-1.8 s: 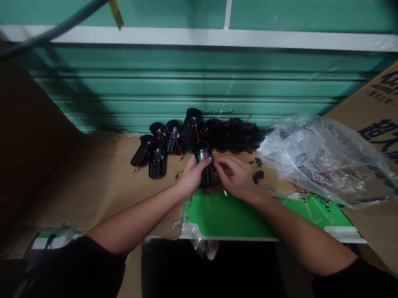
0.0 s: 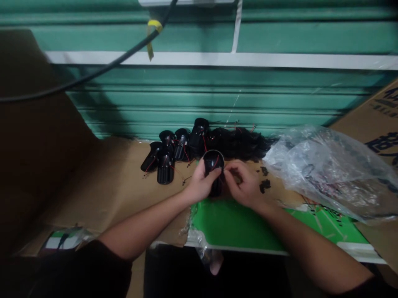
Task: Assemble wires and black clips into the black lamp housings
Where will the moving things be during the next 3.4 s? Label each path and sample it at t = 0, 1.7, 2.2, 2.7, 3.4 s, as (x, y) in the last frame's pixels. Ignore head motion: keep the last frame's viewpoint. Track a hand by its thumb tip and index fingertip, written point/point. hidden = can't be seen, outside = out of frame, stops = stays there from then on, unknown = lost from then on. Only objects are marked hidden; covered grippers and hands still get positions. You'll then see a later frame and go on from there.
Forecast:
black lamp housing with red wire: (214, 171) hidden hidden (156, 158) (156, 158)
black lamp housing with red wire: (165, 167) (165, 167) (165, 179) (199, 186) (200, 185)
right hand: (227, 173)/(225, 173) (229, 189)/(224, 194) stops

